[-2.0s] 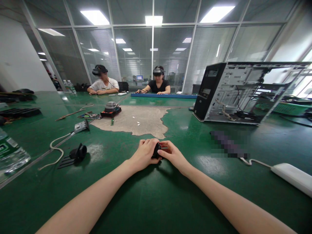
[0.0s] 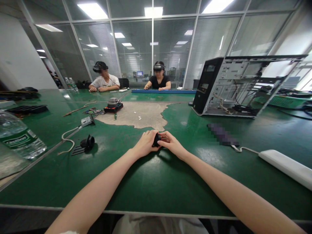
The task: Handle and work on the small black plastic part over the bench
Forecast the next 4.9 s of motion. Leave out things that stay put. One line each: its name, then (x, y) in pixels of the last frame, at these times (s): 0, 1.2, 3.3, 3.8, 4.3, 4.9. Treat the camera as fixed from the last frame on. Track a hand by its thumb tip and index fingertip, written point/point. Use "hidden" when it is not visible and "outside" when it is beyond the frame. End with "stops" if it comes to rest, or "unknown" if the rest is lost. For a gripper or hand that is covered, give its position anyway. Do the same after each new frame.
small black plastic part with prongs: (156, 140) (157, 139) (154, 147) (154, 147) (154, 147) (157, 143)

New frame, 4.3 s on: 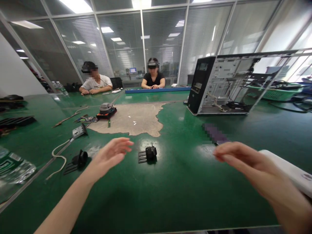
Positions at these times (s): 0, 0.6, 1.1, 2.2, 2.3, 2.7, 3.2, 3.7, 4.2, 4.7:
small black plastic part with prongs: (151, 155) (154, 151) stops
left hand: (133, 152)/(136, 141) (159, 161)/(158, 146) (158, 162)/(159, 148) (157, 160)/(157, 147) stops
right hand: (227, 167)/(218, 162) (156, 152)/(157, 150) (156, 157)/(157, 151) (155, 157)/(156, 150) (156, 155)/(156, 149) (155, 157)/(156, 149) (155, 156)/(155, 149) (155, 157)/(156, 149) (155, 158)/(155, 149) (157, 155)/(158, 148)

